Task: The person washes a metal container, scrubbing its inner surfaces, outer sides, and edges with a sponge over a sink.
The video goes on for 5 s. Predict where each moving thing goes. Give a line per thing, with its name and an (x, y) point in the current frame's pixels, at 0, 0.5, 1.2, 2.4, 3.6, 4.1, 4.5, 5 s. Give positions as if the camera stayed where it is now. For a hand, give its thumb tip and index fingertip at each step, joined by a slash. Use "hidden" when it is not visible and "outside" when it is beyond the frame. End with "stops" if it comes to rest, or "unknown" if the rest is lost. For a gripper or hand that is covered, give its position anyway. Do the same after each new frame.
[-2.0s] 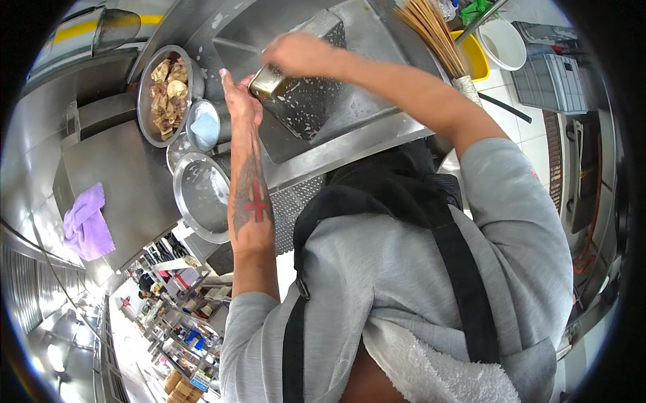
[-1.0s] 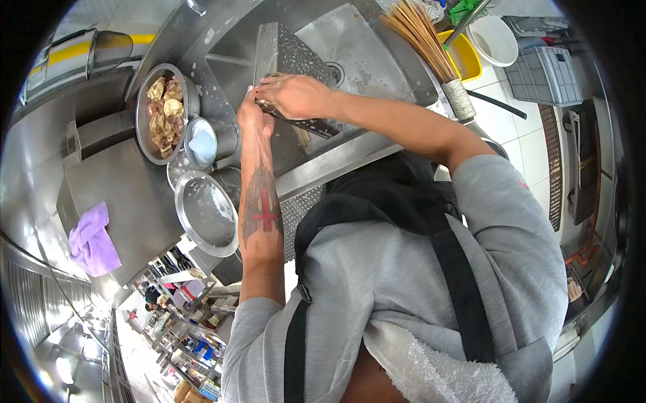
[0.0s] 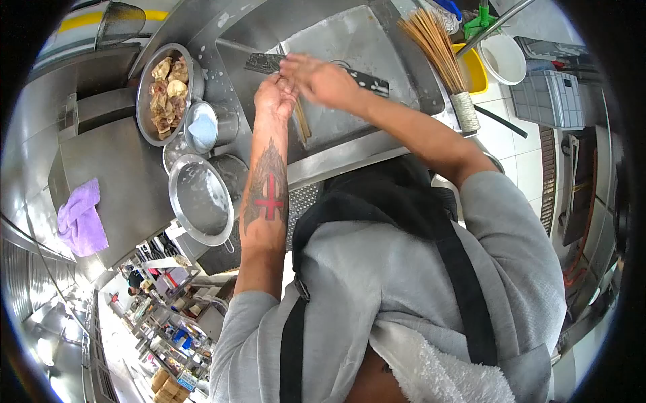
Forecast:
rectangular steel pan: (315, 75) (319, 73) (307, 74) (315, 87) (308, 88) (299, 98) (261, 117) (267, 128)
dark scouring sponge: (287, 79) (294, 70) (353, 79) (307, 80) (289, 103) (289, 62) (185, 207) (195, 152)
left hand: (276, 72)/(281, 71) (280, 72)/(286, 71) (273, 75)/(282, 71) (267, 93)/(276, 91) (259, 106)/(273, 104) (262, 115)/(275, 113) (276, 125)/(274, 115) (288, 137)/(292, 130)
right hand: (296, 80)/(285, 70) (304, 81)/(294, 66) (351, 82)/(341, 70) (307, 78)/(301, 72) (297, 115)/(289, 104) (284, 53)/(278, 51) (185, 208)/(178, 206) (198, 124)/(201, 118)

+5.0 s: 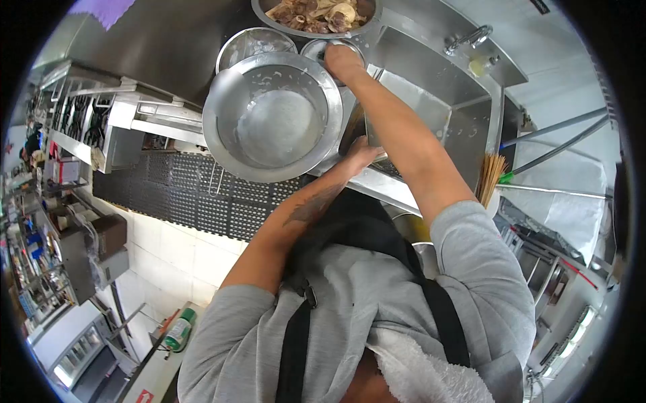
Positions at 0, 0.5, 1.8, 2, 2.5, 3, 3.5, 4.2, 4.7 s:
rectangular steel pan: (371, 123) (396, 135) (414, 125) stops
dark scouring sponge: (360, 80) (403, 68) (417, 126) (424, 114) (418, 132) (421, 130) (413, 130) (416, 140) (415, 128)
left hand: (388, 147)/(384, 144) (383, 126)/(384, 131) (393, 95)/(392, 98) (388, 98)/(391, 100) (393, 102)/(392, 104) (388, 104)/(392, 107) (378, 103)/(383, 108) (391, 111)/(394, 114) (383, 107)/(387, 110)
right hand: (328, 55)/(330, 53) (411, 73)/(409, 68) (420, 129)/(416, 121) (424, 127)/(419, 116) (417, 143)/(413, 138) (422, 142)/(418, 131) (414, 146)/(408, 133) (416, 146)/(415, 137) (417, 141)/(411, 131)

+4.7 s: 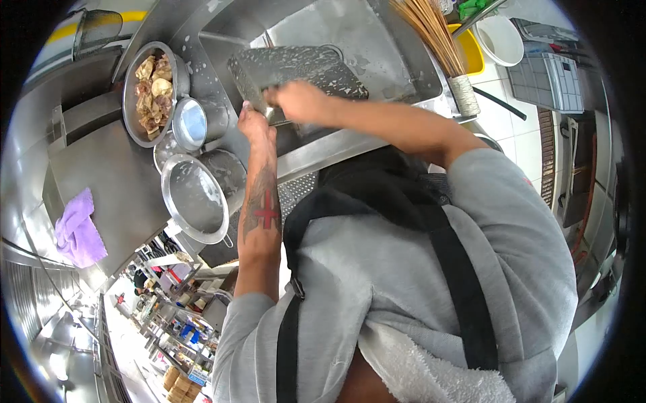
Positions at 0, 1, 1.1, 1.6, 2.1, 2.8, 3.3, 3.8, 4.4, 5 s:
rectangular steel pan: (295, 76) (298, 80) (299, 80) (293, 76) (296, 84) (309, 78) (308, 75) (313, 81) (322, 73) (331, 66)
dark scouring sponge: (271, 96) (280, 97) (281, 96) (274, 98) (255, 45) (281, 14) (281, 12) (293, 36) (303, 11) (328, 10)
left hand: (246, 103)/(254, 98) (247, 102)/(256, 99) (249, 104)/(257, 101) (248, 101)/(259, 95) (254, 92)/(266, 92) (270, 86)/(274, 96) (267, 85)/(270, 96) (271, 55)/(274, 65) (287, 50)/(287, 62) (312, 30)/(309, 34)
right hand: (283, 104)/(274, 99) (291, 109)/(285, 104) (289, 110)/(288, 107) (281, 111)/(276, 104) (264, 58)/(266, 57) (267, 39)/(260, 28) (273, 35)/(268, 25) (290, 54)/(283, 45) (304, 26)/(302, 21) (325, 12)/(328, 10)

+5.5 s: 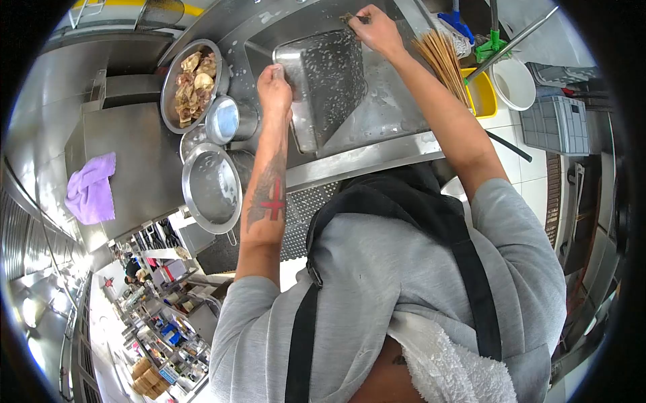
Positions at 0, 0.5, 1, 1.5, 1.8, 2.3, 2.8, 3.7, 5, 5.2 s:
rectangular steel pan: (319, 89) (303, 94) (284, 123) (283, 132) (323, 93) (316, 70) (316, 86) (329, 83) (348, 94) (348, 97)
dark scouring sponge: (357, 20) (323, 45) (288, 76) (364, 31) (394, 18) hidden hidden hidden hidden hidden
left hand: (274, 63)/(287, 68) (245, 102)/(259, 122) (226, 127)/(242, 146) (230, 121)/(242, 146) (230, 113)/(248, 124) (268, 118)/(267, 122) (299, 84)/(300, 85) (306, 88)/(309, 96) (327, 78)/(328, 86) (334, 86)/(335, 98)
right hand: (353, 23)/(361, 20) (267, 109)/(263, 103) (290, 87)/(287, 79) (278, 109)/(273, 98) (390, 11)/(380, 5) outside (302, 23)/(327, 5) (321, 43)/(316, 36) (338, 72)/(337, 68) (340, 80)/(338, 72)

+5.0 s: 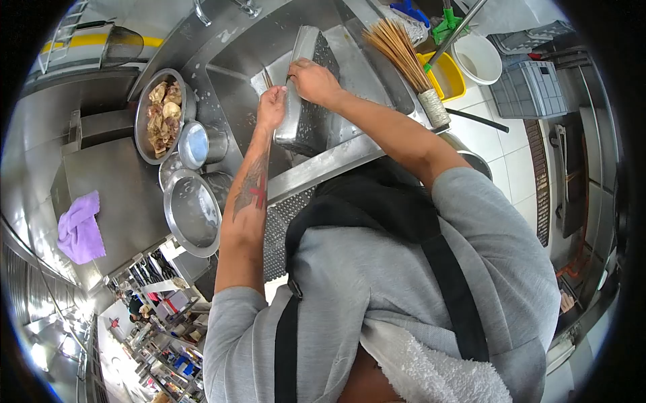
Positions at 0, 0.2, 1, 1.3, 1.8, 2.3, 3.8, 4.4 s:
rectangular steel pan: (308, 99) (310, 102) (229, 134) (240, 194) (259, 252) (280, 243) (266, 225) (270, 218)
dark scouring sponge: hidden hidden (230, 87) (218, 157) (264, 225) (264, 290) (250, 236) (248, 231)
left hand: (285, 86)/(288, 94) (294, 94)/(297, 105) (186, 123)/(201, 135) (185, 221)/(200, 218) (245, 273)/(256, 268) (238, 275)/(257, 274) (210, 253)/(228, 258) (204, 261)/(217, 254)
right hand: (294, 79)/(292, 76) (298, 86)/(295, 79) (226, 89)/(224, 84) (212, 163)/(205, 151) (256, 233)/(253, 217) (262, 292)/(253, 288) (245, 240)/(242, 231) (250, 150)/(250, 144)

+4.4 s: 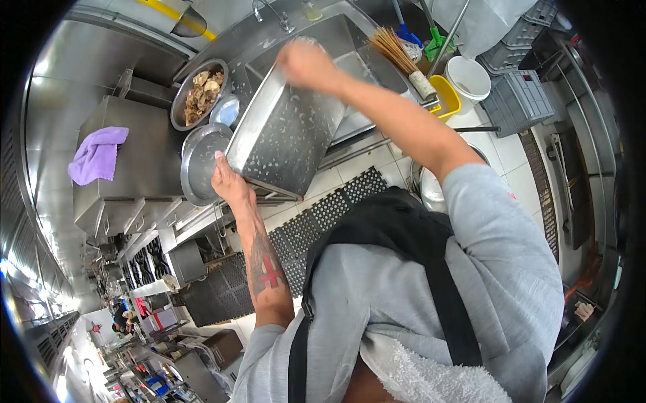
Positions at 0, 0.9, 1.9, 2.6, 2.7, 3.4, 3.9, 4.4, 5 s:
rectangular steel pan: (286, 123) (271, 125) (266, 135) (276, 127) (274, 126) (286, 100) (277, 87) (260, 92) (280, 119)
dark scouring sponge: (269, 105) (268, 102) (269, 89) (284, 95) (285, 96) (295, 100) (298, 64) (299, 32) hidden
left hand: (215, 154)/(229, 152) (218, 142)/(238, 148) (205, 154)/(230, 155) (217, 148)/(225, 148) (216, 150)/(224, 150) (263, 123)/(259, 135) (255, 91)/(263, 106) (236, 107)/(242, 117) (229, 111)/(239, 121)
right hand: (284, 62)/(284, 62) (260, 103)/(256, 97) (260, 99)/(257, 94) (260, 99)/(262, 95) (270, 70)/(274, 69) (289, 95)/(289, 92) (298, 59)/(287, 54) (304, 21)/(293, 16) (336, 13)/(333, 16)

